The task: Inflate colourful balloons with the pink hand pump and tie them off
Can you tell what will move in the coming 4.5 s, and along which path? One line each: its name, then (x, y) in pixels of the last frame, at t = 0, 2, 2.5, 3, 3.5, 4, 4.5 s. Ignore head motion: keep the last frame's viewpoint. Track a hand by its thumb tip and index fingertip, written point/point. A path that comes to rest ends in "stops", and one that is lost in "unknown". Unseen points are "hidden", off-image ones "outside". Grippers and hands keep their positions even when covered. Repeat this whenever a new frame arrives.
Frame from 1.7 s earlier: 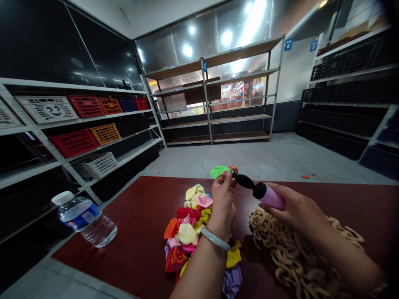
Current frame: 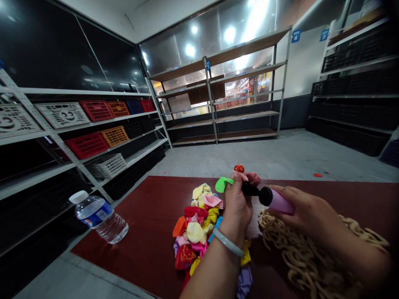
green balloon: (223, 184) (173, 184) (203, 184) (182, 183) (208, 188) (177, 183) (203, 186)
pink hand pump: (276, 200) (277, 200) (270, 203) (288, 194) (282, 200) (290, 193) (276, 201)
left hand: (236, 170)/(245, 180) (194, 167)/(206, 183) (225, 173)/(236, 189) (203, 169)/(211, 182) (233, 175)/(244, 190) (202, 168)/(211, 181) (228, 175)/(242, 191)

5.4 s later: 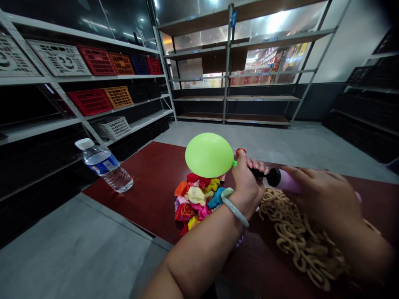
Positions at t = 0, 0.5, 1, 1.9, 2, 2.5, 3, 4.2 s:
green balloon: (209, 155) (181, 150) (207, 151) (207, 153) (205, 155) (179, 154) (208, 156) (183, 142)
pink hand pump: (286, 181) (311, 175) (287, 182) (290, 183) (291, 182) (306, 179) (288, 183) (298, 181)
left hand: (239, 149)/(250, 166) (212, 136)/(219, 152) (244, 146)/(251, 165) (247, 147)/(254, 166) (249, 147)/(256, 166) (210, 138)/(219, 153) (248, 148)/(255, 166) (224, 138)/(231, 156)
right hand: (289, 186)/(284, 169) (310, 178)/(304, 164) (284, 187)/(283, 168) (283, 186)/(290, 176) (281, 185)/(288, 176) (299, 183)/(298, 169) (282, 186)/(284, 171) (289, 185)/(286, 169)

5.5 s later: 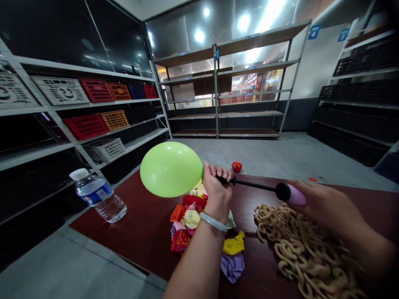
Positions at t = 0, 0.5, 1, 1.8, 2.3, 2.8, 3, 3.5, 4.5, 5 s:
green balloon: (171, 169) (201, 171) (178, 165) (197, 170) (168, 177) (196, 174) (194, 175) (168, 169) (195, 168) (210, 154)
pink hand pump: (294, 195) (279, 200) (283, 198) (283, 201) (299, 195) (287, 198) (284, 199) (290, 197) (316, 186) (357, 205)
left hand: (207, 161)/(213, 175) (236, 169)/(245, 185) (215, 162)/(221, 176) (237, 170)/(242, 185) (207, 162)/(211, 175) (236, 170)/(242, 184) (237, 170)/(243, 184) (211, 160)/(217, 174) (228, 165)/(237, 168) (247, 167)/(255, 176)
right hand: (289, 198)/(284, 184) (280, 206)/(272, 191) (279, 201)/(274, 187) (275, 203)/(271, 188) (291, 198)/(286, 182) (281, 202)/(276, 185) (275, 203)/(272, 187) (282, 201)/(278, 184) (310, 193)/(301, 176) unknown

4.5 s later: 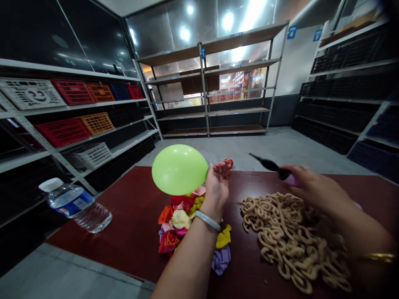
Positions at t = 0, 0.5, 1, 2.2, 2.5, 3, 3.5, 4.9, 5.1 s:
green balloon: (180, 169) (194, 154) (269, 145) (276, 127) (259, 134) (255, 148) (259, 139) (242, 148) (230, 135)
pink hand pump: (292, 178) (324, 196) (375, 224) stops
tan cord tie: hidden hidden hidden hidden hidden (300, 175) (264, 188) (243, 176) (245, 178)
left hand: (213, 164)/(221, 166) (230, 164)/(238, 172) (272, 194)/(269, 197) (256, 174)/(258, 180) (249, 171)/(250, 175) (247, 169)/(248, 175) (265, 181)/(263, 187) (246, 172)/(242, 174) (248, 173)/(244, 176)

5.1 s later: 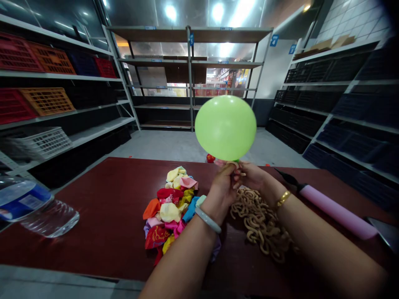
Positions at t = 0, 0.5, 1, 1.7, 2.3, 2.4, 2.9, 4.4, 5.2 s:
green balloon: (226, 128) (238, 128) (249, 142) (232, 138) (240, 140) (238, 141) (242, 138) (230, 139) (208, 155)
tan cord tie: (237, 170) (233, 176) (238, 173) (246, 174) (248, 175) (247, 175) (246, 173) (244, 168) hidden
left hand: (241, 165)/(237, 167) (238, 163)/(235, 167) (241, 164)/(242, 169) (244, 169)/(249, 173) (248, 169)/(249, 174) (248, 169)/(249, 174) (245, 168)/(247, 169) (245, 173)/(245, 175) (251, 173)/(255, 166)
right hand: (230, 164)/(234, 175) (237, 165)/(238, 170) (242, 169)/(240, 173) (247, 169)/(248, 170) (251, 168)/(251, 168) (251, 168)/(251, 169) (251, 166)/(251, 165) (240, 164)/(240, 170) (211, 167)/(212, 166)

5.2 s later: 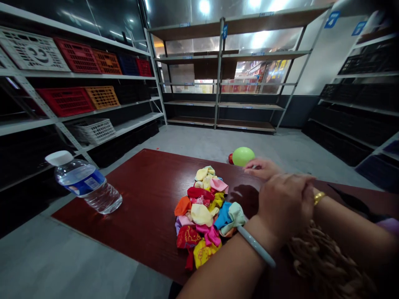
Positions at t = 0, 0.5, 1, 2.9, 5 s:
pink hand pump: (388, 226) (388, 226) (388, 226) (296, 183) hidden
light pink balloon: (218, 184) (220, 181) (275, 162) (230, 155) (241, 158)
left hand: (313, 188)/(317, 179) (322, 194)/(333, 184) unknown
right hand: (246, 171)/(247, 169) (231, 169)/(231, 169) (280, 158)/(272, 161) (295, 190)/(296, 176) unknown

